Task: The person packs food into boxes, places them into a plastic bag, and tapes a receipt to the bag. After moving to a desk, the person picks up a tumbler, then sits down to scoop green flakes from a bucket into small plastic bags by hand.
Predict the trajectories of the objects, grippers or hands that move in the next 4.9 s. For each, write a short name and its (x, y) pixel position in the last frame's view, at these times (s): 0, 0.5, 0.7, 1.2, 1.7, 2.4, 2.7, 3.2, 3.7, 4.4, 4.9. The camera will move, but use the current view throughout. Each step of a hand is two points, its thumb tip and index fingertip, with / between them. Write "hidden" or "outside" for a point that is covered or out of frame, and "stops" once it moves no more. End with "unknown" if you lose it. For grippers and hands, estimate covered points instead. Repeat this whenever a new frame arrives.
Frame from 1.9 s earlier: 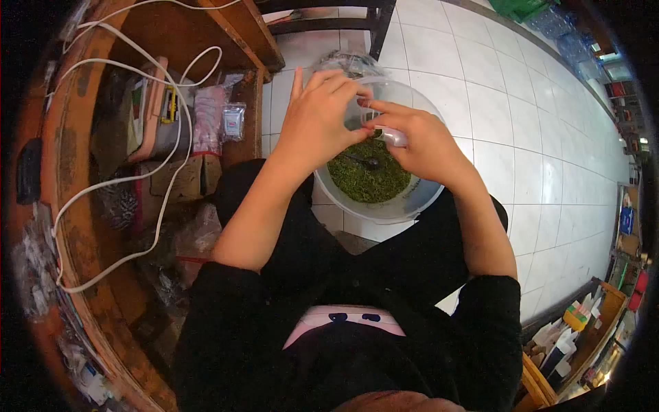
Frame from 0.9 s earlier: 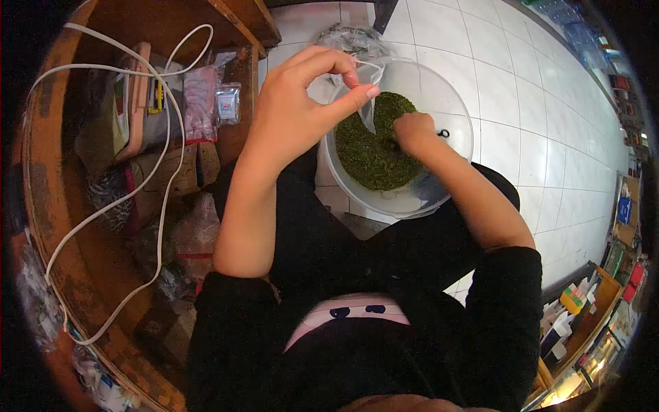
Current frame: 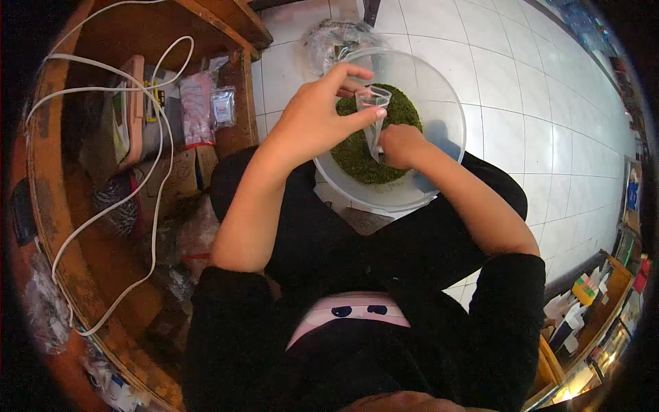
black spoon: (410, 129) (408, 134) (424, 107) (423, 90) (392, 127) stops
bunch of empty small plastic bags: (379, 150) (422, 126) (452, 107) (458, 103) (419, 116) (465, 101) (456, 109) (452, 57) (401, 61) (448, 74) (451, 95)
small clear zip bag: (373, 115) (353, 104) (359, 107) (378, 99) (384, 93) (406, 94) (405, 110) (394, 50) hidden hidden hidden
left hand: (379, 115)/(367, 77) (355, 121)/(354, 74) (361, 127)/(360, 72) (382, 117)/(374, 59) (397, 111)/(378, 76) (389, 90)/(376, 53) (396, 107)/(391, 62) (377, 99)/(368, 56) (386, 97)/(377, 72) (389, 91)/(379, 80) (383, 100)/(377, 93)
right hand: (391, 154)/(388, 149) (424, 137)/(416, 129) (440, 116)/(432, 106) (441, 108)/(437, 95) (403, 115)/(401, 73) (425, 93)/(424, 91) (421, 107)/(423, 101) (415, 54)/(418, 45) (373, 58)/(368, 42) (414, 79)/(417, 74) (412, 91)/(425, 82)

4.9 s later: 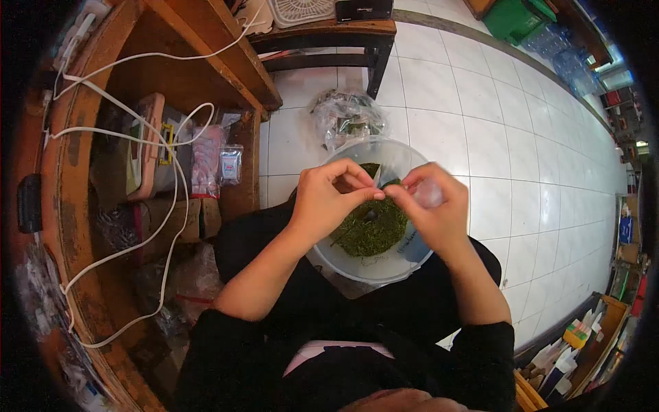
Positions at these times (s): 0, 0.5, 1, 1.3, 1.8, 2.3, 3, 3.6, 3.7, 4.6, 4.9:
black spoon: (372, 214) (372, 214) (372, 214) hidden hidden hidden (376, 236) (420, 180) (416, 179) (391, 226) (391, 226)
bunch of empty small plastic bags: (427, 193) (415, 191) (400, 215) (401, 208) (360, 216) (370, 220) (384, 226) (457, 194) (451, 197) (414, 203) (436, 191)
small clear zip bag: (379, 180) (386, 188) (362, 193) (378, 193) (359, 169) (345, 169) (352, 175) (362, 179) (369, 181) (382, 186) (391, 184)
left hand: (371, 192)/(367, 186) (381, 190)/(377, 189) (364, 181)/(355, 174) (375, 203)/(378, 167) (355, 176)/(351, 154) (336, 167)/(337, 154) (362, 191)/(353, 158) (367, 192)/(363, 158) (373, 195)/(369, 155) (387, 198)/(379, 165) (383, 187)/(378, 165)
right hand: (395, 189)/(407, 181) (397, 182)/(397, 176) (382, 217)/(376, 211) (391, 210)/(385, 201) (354, 222)/(353, 211) (389, 201)/(390, 204) (390, 234)/(391, 232) (440, 195)/(433, 187) (434, 192)/(429, 182) (396, 205)/(402, 181) (405, 185)/(418, 171)

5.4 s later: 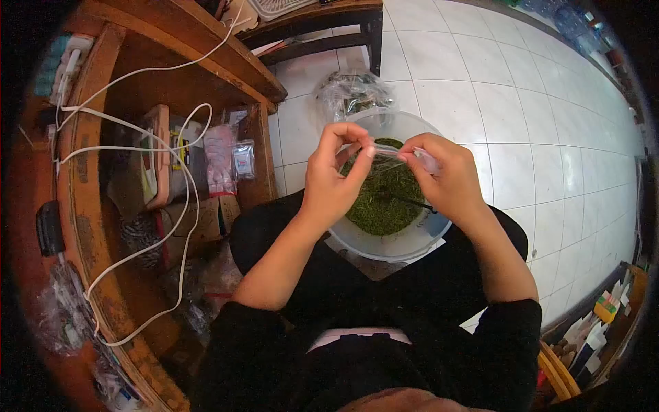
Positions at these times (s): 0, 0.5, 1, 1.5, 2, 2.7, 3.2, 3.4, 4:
bunch of empty small plastic bags: (426, 161) (422, 168) (435, 140) (392, 103) (401, 146) (474, 123) (419, 150) (417, 151) (425, 150)
small clear zip bag: (386, 159) (389, 172) (385, 157) hidden hidden hidden hidden hidden hidden
small clear zip bag: hidden hidden hidden hidden hidden (377, 135) (384, 152) (380, 139) (378, 126)
left hand: (373, 151)/(360, 129) (386, 166)/(376, 134) (392, 172)/(381, 148) (374, 173)/(363, 155) (389, 164)/(385, 151) (369, 135)/(361, 132) (382, 156)/(380, 145) (383, 154)/(377, 138) (379, 147)/(373, 139)
right hand: (404, 157)/(409, 151) (402, 169)/(406, 162) (407, 136)/(409, 133) (368, 100)/(365, 85) (376, 139)/(380, 133) (428, 116)/(437, 119) (386, 151)/(394, 143) (388, 146)/(389, 140) (393, 142)/(391, 136)

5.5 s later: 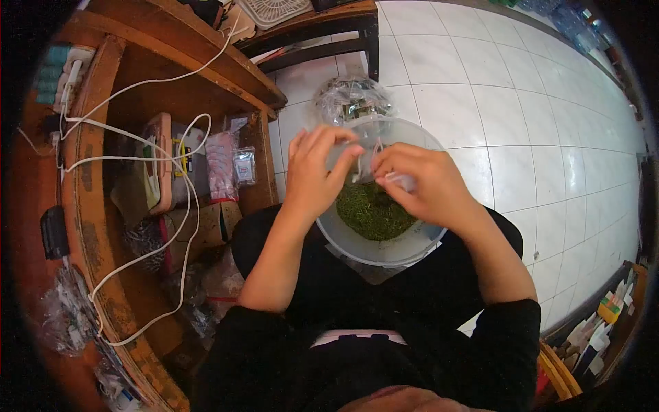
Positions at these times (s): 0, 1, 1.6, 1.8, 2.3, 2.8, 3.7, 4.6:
black spoon: hidden hidden (397, 217) (410, 192) (407, 162) (373, 216) stops
bunch of empty small plastic bags: (399, 181) hidden (413, 210) (440, 191) (445, 181) (411, 187) (428, 161) (406, 159)
small clear zip bag: (368, 154) (348, 160) (359, 164) (354, 163) (368, 163) (376, 163) (379, 164) (367, 165)
left hand: (363, 155)/(352, 141) (356, 167)/(344, 138) (367, 182)/(355, 145) (359, 179)/(352, 142) (374, 180)/(364, 144) (385, 181)/(373, 146) (361, 151)/(357, 134) (361, 162)/(346, 134)
right hand: (387, 184)/(384, 177) (405, 195)/(407, 195) (410, 222)/(407, 219) (433, 203)/(423, 196) (432, 183)/(415, 162) (401, 186)/(391, 156) (395, 157)/(397, 152) (379, 159)/(379, 152)

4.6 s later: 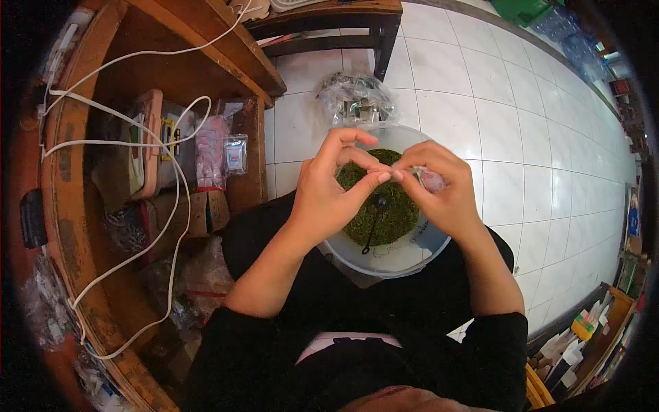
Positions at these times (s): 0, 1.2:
bunch of empty small plastic bags: (429, 179) (430, 165)
left hand: (383, 176)/(371, 143) (390, 162)/(385, 156)
right hand: (402, 175)/(403, 168) (397, 164)/(401, 152)

